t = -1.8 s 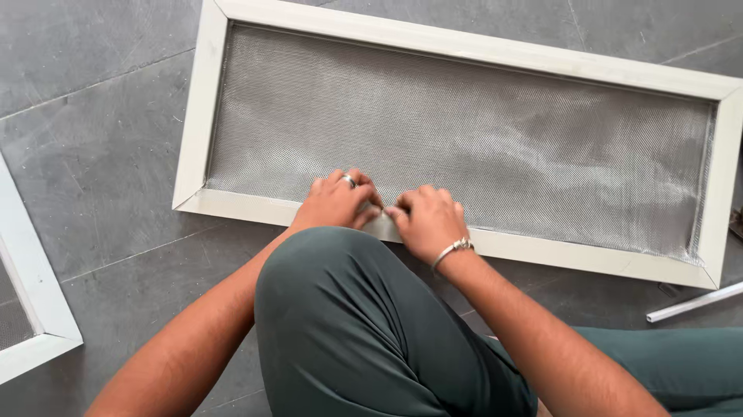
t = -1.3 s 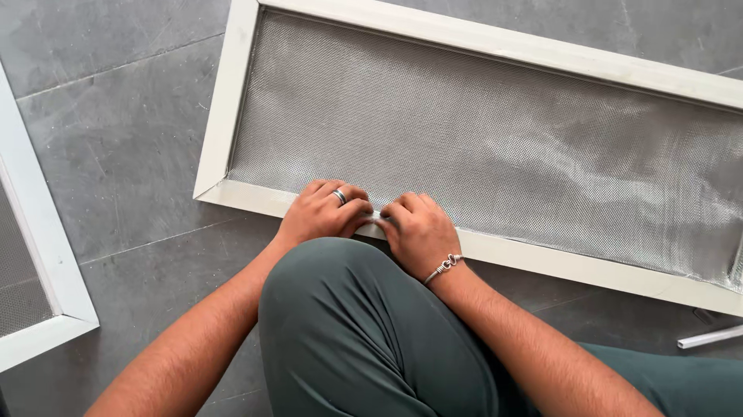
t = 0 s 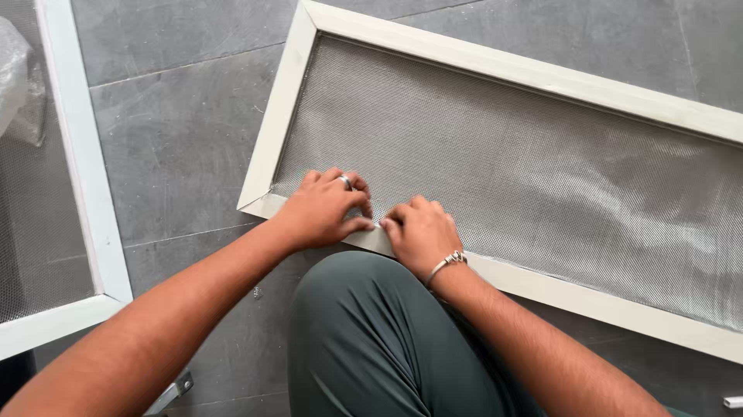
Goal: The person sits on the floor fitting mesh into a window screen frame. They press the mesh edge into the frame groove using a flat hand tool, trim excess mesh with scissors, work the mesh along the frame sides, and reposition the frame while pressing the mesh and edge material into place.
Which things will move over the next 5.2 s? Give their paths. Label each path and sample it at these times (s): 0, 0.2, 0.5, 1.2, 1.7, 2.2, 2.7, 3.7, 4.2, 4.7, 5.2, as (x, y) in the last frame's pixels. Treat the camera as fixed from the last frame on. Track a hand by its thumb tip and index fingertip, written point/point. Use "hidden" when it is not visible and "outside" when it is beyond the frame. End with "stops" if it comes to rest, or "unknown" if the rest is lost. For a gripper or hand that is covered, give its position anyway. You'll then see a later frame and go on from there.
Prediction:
cream window screen frame with mesh: (517, 180) (513, 176) (510, 180) (497, 180) (497, 179) (496, 179) (493, 182) (506, 189) (505, 160) (476, 149) (452, 132)
left hand: (367, 228)/(360, 218) (338, 229)/(340, 213) (341, 217)/(336, 211) (305, 224)/(307, 211) (296, 225)/(297, 205) (278, 203)/(276, 200) (263, 219)/(264, 195) (264, 205)/(260, 199) (267, 131)/(256, 94) (593, 305)/(619, 268) (591, 303)/(600, 278)
right hand: (386, 223)/(388, 222) (362, 236)/(360, 220) (355, 223)/(361, 219) (329, 228)/(335, 217) (321, 223)/(327, 214) (299, 210)/(304, 208) (280, 215)/(279, 202) (294, 185)/(293, 176) outside (735, 276)/outside (673, 262)/(690, 250)

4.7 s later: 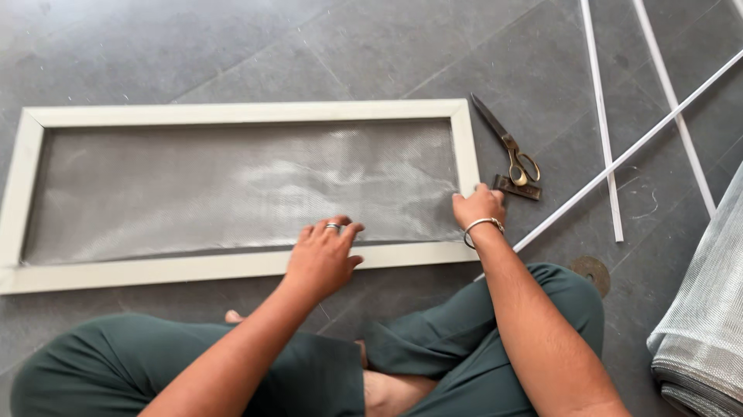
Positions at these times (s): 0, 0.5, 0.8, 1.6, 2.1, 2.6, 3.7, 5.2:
cream window screen frame with mesh: (250, 191) (211, 188) (211, 187) (212, 189) (202, 188) stops
left hand: (359, 259)/(358, 225) (350, 259)/(346, 238) (355, 252)/(353, 228) (360, 255)/(363, 235) (361, 248)/(355, 235) (360, 249)/(360, 247) stops
right hand: (457, 193)/(481, 184) (418, 203)/(428, 190) (416, 212)/(425, 197) (371, 249)/(370, 240) (389, 215)/(378, 227) (387, 230)/(383, 246) (375, 240)/(371, 249) (365, 254)/(372, 262)

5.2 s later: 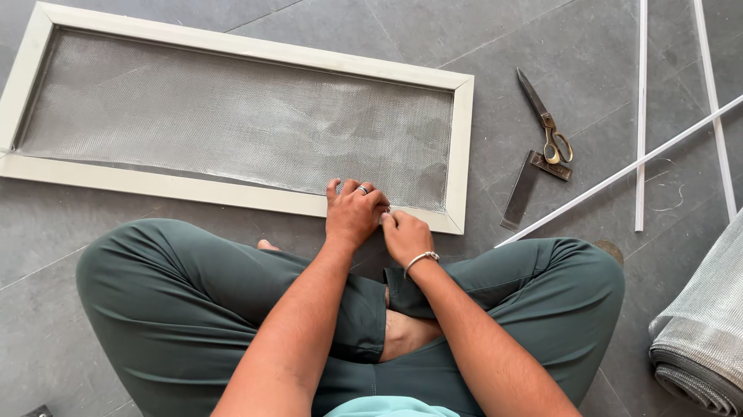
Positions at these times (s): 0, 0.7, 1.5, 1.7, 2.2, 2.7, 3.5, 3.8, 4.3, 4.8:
cream window screen frame with mesh: (244, 120) (243, 124) (249, 127) (249, 125) (246, 126) (249, 129) (260, 133) (264, 135) stops
left hand: (385, 205)/(383, 202) (390, 206)/(386, 205) (382, 215)/(383, 202) (382, 214)/(379, 204) (381, 211)/(381, 208) (381, 211)/(381, 196) (315, 180)/(323, 178) (264, 180)/(276, 185) (322, 195)/(304, 194) (325, 209)/(318, 217)
right hand: (388, 210)/(392, 220) (392, 219)/(398, 225) (502, 195)/(513, 175) (397, 228)/(397, 209) (388, 220)/(396, 213) (388, 212)/(393, 205) (400, 212)/(403, 210) (397, 212)/(400, 209) (401, 213)/(403, 211) (388, 216)/(387, 203)

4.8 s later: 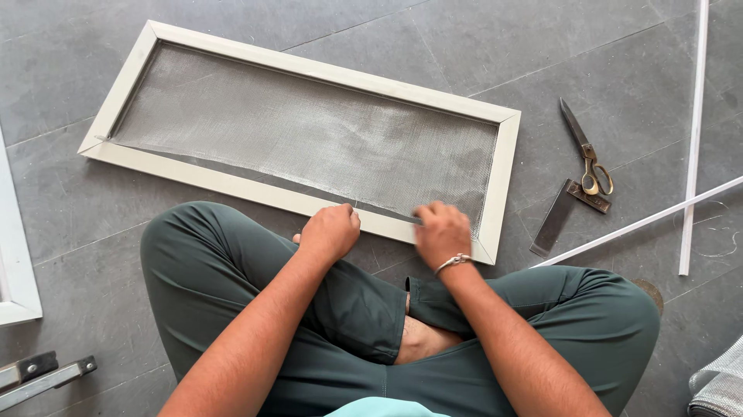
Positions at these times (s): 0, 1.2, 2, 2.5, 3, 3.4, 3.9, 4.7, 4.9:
cream window screen frame with mesh: (311, 141) (311, 145) (308, 146) (298, 135) (287, 128) (292, 129) (287, 128) (294, 129) (295, 129)
left hand: (355, 213)/(348, 221) (356, 208)/(355, 208) (355, 222)/(359, 216) (364, 238)/(369, 209) (427, 248)/(432, 222) (431, 254)/(441, 228) (428, 256)/(443, 228) stops
right hand: (414, 226)/(414, 214) (374, 197)/(367, 204) (489, 175)/(486, 175) (483, 219)/(507, 203) (555, 174)/(570, 167) (467, 203)/(458, 188) (471, 218)/(454, 204) (493, 207)/(491, 197) (581, 216)/(587, 192)

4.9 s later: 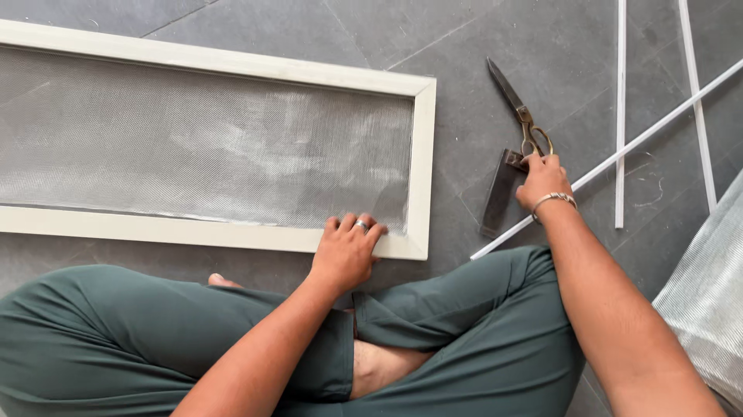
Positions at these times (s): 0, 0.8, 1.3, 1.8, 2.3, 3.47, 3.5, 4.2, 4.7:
cream window screen frame with mesh: (180, 139) (182, 139) (195, 142) (208, 143) (212, 145) (219, 155) (220, 154) (216, 155) (206, 151)
dark metal try square: (505, 182) (494, 203) (483, 150) (409, 174) (403, 169) (393, 167) (393, 169) (392, 180) (391, 181)
left hand: (375, 259)/(381, 228) (360, 262)/(374, 232) (362, 264)/(372, 235) (365, 264)/(372, 235) (396, 121)/(403, 89) (407, 112)/(417, 92) (407, 113)/(417, 94) (407, 115)/(415, 98) (405, 115)/(413, 98)
right hand: (520, 181)/(522, 155) (511, 197)/(498, 163) (509, 157)/(503, 149) (414, 179)/(427, 175) (402, 194)/(410, 185) (393, 206)/(395, 195) (393, 213)/(394, 202) (400, 213)/(401, 204) (396, 221)/(392, 208)

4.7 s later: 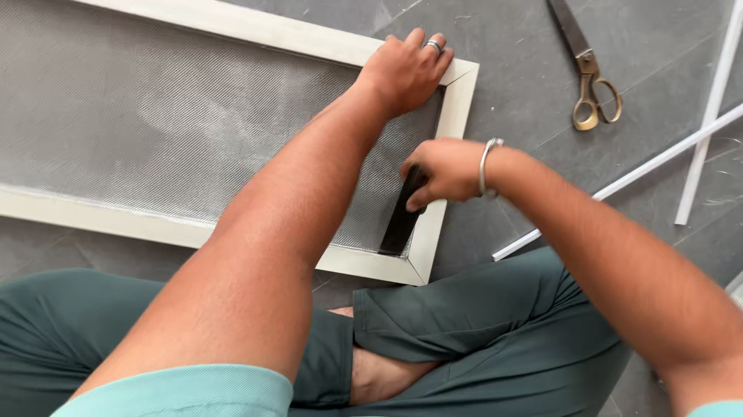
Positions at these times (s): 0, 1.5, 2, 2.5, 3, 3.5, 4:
cream window screen frame with mesh: (192, 122) (195, 125) (189, 121) (154, 116) (151, 119) (147, 118) (153, 120)
dark metal try square: (405, 208) (386, 202) (393, 217) (499, 192) (524, 127) (517, 129) (517, 131)
left hand: (433, 70)/(443, 47) (431, 77)/(444, 50) (429, 75)/(441, 49) (416, 78)/(433, 47) (371, 266)/(387, 240) (374, 253)/(390, 230) (371, 260)/(396, 237)
right hand: (411, 216)/(408, 196) (398, 203)/(398, 187) (389, 232)/(383, 206) (508, 196)/(524, 200) (532, 133)/(551, 140) (526, 133)/(541, 136) (526, 135)/(542, 135)

